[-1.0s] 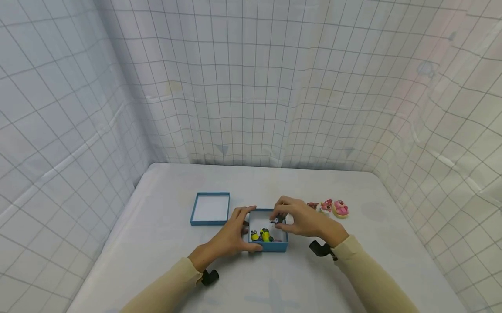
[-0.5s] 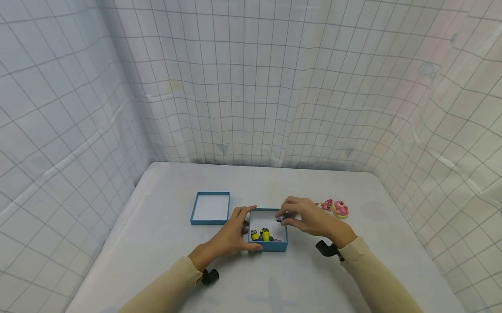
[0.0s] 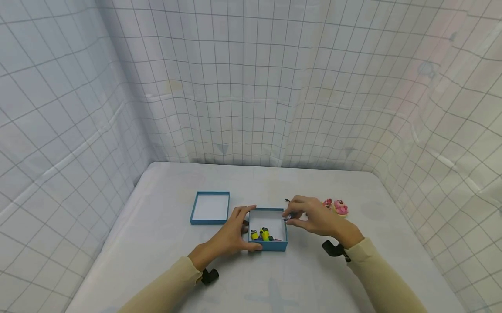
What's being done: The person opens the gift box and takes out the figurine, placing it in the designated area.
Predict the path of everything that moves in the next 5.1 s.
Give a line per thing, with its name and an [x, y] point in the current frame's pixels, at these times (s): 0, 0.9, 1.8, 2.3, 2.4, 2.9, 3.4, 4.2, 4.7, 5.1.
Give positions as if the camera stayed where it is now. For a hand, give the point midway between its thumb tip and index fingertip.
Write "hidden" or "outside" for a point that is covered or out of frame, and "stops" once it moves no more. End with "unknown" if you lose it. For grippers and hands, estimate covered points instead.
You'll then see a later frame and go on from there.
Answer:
blue-gray and white figurine: [289, 218] [296, 220] [296, 225] [296, 224] [296, 224] [296, 224] [296, 224] [295, 224] [295, 224] hidden
right hand: [278, 221] [285, 220] [287, 225] [287, 226] [286, 226] [286, 226] [286, 225] [285, 220] [272, 221] [261, 225]

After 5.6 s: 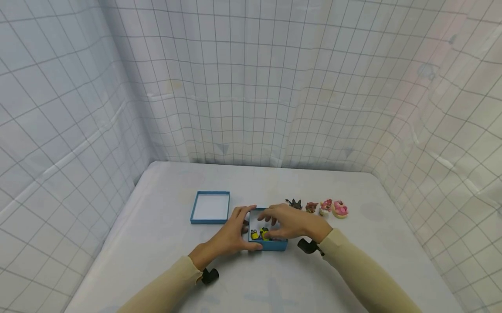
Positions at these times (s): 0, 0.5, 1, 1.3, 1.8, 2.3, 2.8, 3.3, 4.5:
yellow and green figurine: [265, 234] [265, 234] [264, 234] [264, 234] [263, 231] [264, 227] [266, 221] [271, 215] [297, 209]
right hand: [253, 229] [251, 232] [252, 234] [252, 232] [253, 228] [254, 223] [256, 217] [260, 215] [286, 212]

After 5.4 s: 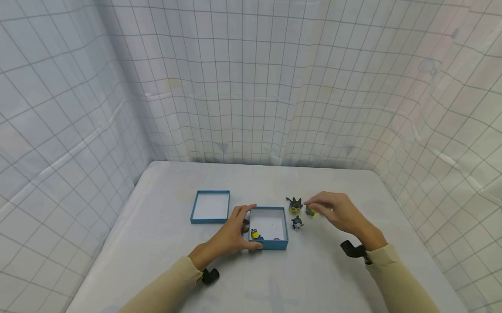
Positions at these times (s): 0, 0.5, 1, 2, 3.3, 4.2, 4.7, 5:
yellow and green figurine: [311, 211] [317, 211] [316, 216] [314, 221] stops
right hand: [300, 206] [305, 207] [305, 216] [304, 224] [303, 226] [303, 226] [302, 223] [298, 222]

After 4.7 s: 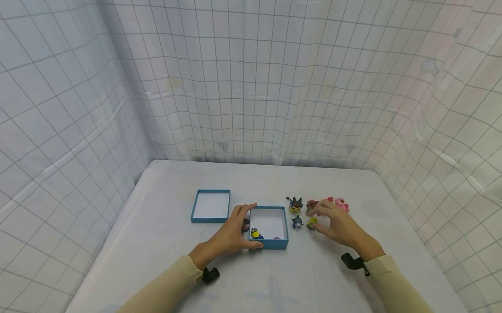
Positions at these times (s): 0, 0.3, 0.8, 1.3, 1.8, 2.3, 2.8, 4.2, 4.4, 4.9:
yellow and purple figurine: [256, 234] [256, 234] [256, 234] [256, 234] [256, 234] [256, 234] hidden [257, 226] [258, 226] [262, 220]
right hand: [302, 222] [298, 221] [282, 223] [264, 223] [250, 225] [245, 230] [246, 233] [247, 223] [247, 222] [253, 217]

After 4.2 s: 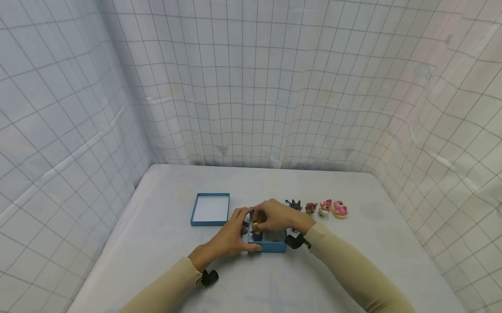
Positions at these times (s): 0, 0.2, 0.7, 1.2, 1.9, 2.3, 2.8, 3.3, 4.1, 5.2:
yellow and purple figurine: [256, 230] [257, 229] [261, 223] [271, 217] [288, 213] [300, 213] [316, 212] [327, 216] [326, 224] [327, 223]
right hand: [246, 227] [246, 225] [252, 220] [263, 215] [280, 212] [292, 212] [309, 211] [319, 215] [317, 223] [318, 222]

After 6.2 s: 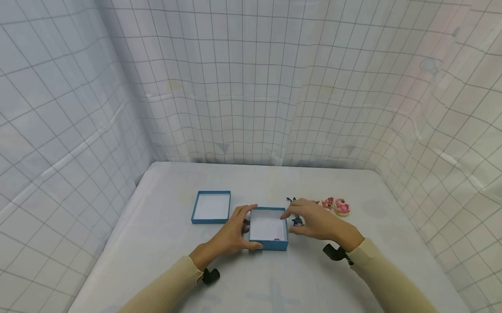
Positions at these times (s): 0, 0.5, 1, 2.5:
small pink figurine: [277, 239] [277, 239] [272, 236] [276, 220]
right hand: [277, 225] [266, 237] [259, 231] [265, 221]

